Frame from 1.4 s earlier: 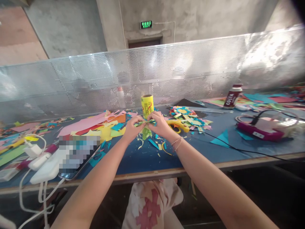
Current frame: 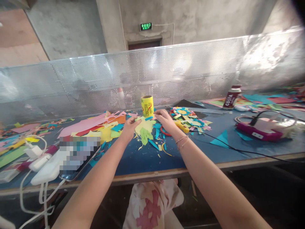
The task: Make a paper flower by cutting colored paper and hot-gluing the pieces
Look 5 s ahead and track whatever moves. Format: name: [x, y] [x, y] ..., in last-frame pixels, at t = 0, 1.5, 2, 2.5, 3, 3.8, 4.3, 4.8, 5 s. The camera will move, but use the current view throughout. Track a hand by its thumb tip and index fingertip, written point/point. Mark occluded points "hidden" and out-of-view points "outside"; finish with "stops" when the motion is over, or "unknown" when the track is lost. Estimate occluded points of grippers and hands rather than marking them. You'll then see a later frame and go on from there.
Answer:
pale yellow paper flower with green leaves: [145, 129] [144, 120] [137, 114] [138, 115] [138, 115] [140, 115] [143, 120] [148, 117] [148, 117]
left hand: [142, 120]/[140, 119] [142, 121]/[141, 116] [140, 119]/[136, 113] [141, 119]/[136, 112] [141, 118]/[137, 113] [142, 120]/[139, 115] [142, 122]/[140, 117] [146, 123]/[143, 119] [147, 124]/[144, 120]
right hand: [157, 116]/[156, 116] [153, 119]/[151, 122] [147, 121]/[148, 120] [146, 121]/[149, 120] [146, 123]/[148, 121] [145, 126]/[147, 124] [150, 120]/[151, 114] [150, 119]/[154, 115] [151, 119]/[154, 114]

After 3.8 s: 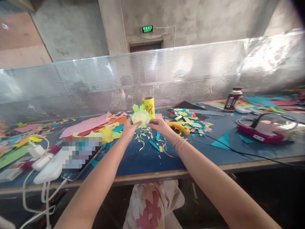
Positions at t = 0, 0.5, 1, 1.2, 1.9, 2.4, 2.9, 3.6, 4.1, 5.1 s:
pale yellow paper flower with green leaves: [141, 116] [144, 121] [149, 118] [149, 118] [149, 118] [148, 119] [147, 119] [144, 127] [141, 134] [141, 134]
left hand: [143, 121]/[140, 116] [143, 123]/[141, 118] [147, 124]/[144, 120] [148, 125]/[145, 121] [144, 120]/[144, 121] [145, 124]/[143, 122] [145, 125]/[143, 123] unknown
right hand: [146, 127]/[148, 125] [151, 121]/[152, 116] [151, 120]/[155, 116] [152, 120]/[155, 116] [151, 120]/[155, 116] [149, 121]/[153, 117] [149, 122]/[153, 118] [149, 124]/[152, 121] [146, 126]/[147, 121] [145, 125]/[147, 122]

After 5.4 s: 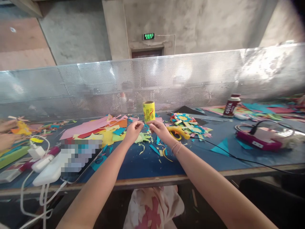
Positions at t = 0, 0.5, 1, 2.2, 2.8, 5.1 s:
yellow hot glue gun: [180, 132] [180, 132] [180, 132] [180, 132] [180, 132] [173, 117]
right hand: [149, 125]/[146, 125] [152, 122]/[145, 126] [156, 117]/[148, 124] [147, 128]/[143, 127] [150, 128]/[148, 129] [172, 122]/[171, 121]

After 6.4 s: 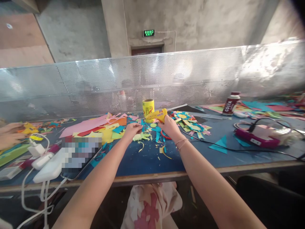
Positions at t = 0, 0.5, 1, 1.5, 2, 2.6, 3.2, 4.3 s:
yellow hot glue gun: [158, 116] [159, 115] [155, 118] [160, 117] [171, 131] stops
small blue paper strip: [142, 124] [141, 123] [135, 119] [135, 119] [141, 122] [143, 122] stops
left hand: [144, 125]/[141, 127] [142, 124]/[139, 124] [138, 121]/[135, 122] [137, 121]/[134, 122] [142, 124]/[139, 123] [144, 126]/[142, 125] [147, 125]/[146, 125] [147, 127]/[146, 129]
right hand: [159, 122]/[162, 121] [158, 122]/[163, 120] [157, 124]/[160, 123] [157, 124]/[162, 121] [147, 128]/[144, 125] [145, 126]/[145, 127] [146, 124]/[149, 127] [145, 124]/[148, 124]

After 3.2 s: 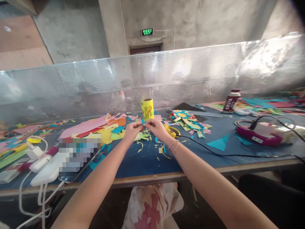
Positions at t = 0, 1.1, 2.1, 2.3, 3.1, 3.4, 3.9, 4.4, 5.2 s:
yellow hot glue gun: [170, 131] [170, 131] [170, 131] [170, 131] [170, 131] [170, 131] [170, 131] [170, 131] [162, 129]
right hand: [144, 124]/[147, 127] [144, 124]/[147, 124] [145, 123]/[148, 124] [145, 123]/[148, 123] [146, 124]/[149, 123] [146, 123]/[149, 123] [147, 123]/[149, 122] [147, 123]/[149, 123] [162, 130]/[165, 126]

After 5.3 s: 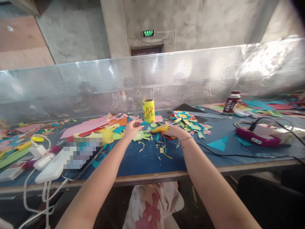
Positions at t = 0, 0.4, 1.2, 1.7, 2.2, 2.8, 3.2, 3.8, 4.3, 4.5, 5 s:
pale yellow paper flower with green leaves: [142, 135] [142, 135] [142, 135] [142, 135] [142, 135] [142, 135] [142, 135] [142, 135] [143, 133] [144, 133] [150, 131]
yellow hot glue gun: [162, 128] [162, 124] [161, 114] [157, 116] [157, 116] [173, 130] stops
small blue paper strip: [142, 124] [141, 124] [139, 124] [142, 123] [142, 123] [145, 118] [150, 119] [152, 120] [154, 118] stops
left hand: [144, 127]/[141, 124] [143, 127]/[139, 125] [140, 124]/[138, 126] [143, 124]/[140, 126] [142, 124]/[140, 126] [142, 128]/[145, 121] [146, 130]/[150, 123] [139, 137]/[136, 131] [141, 127]/[139, 121] [143, 127]/[141, 121] [143, 120]/[144, 120]

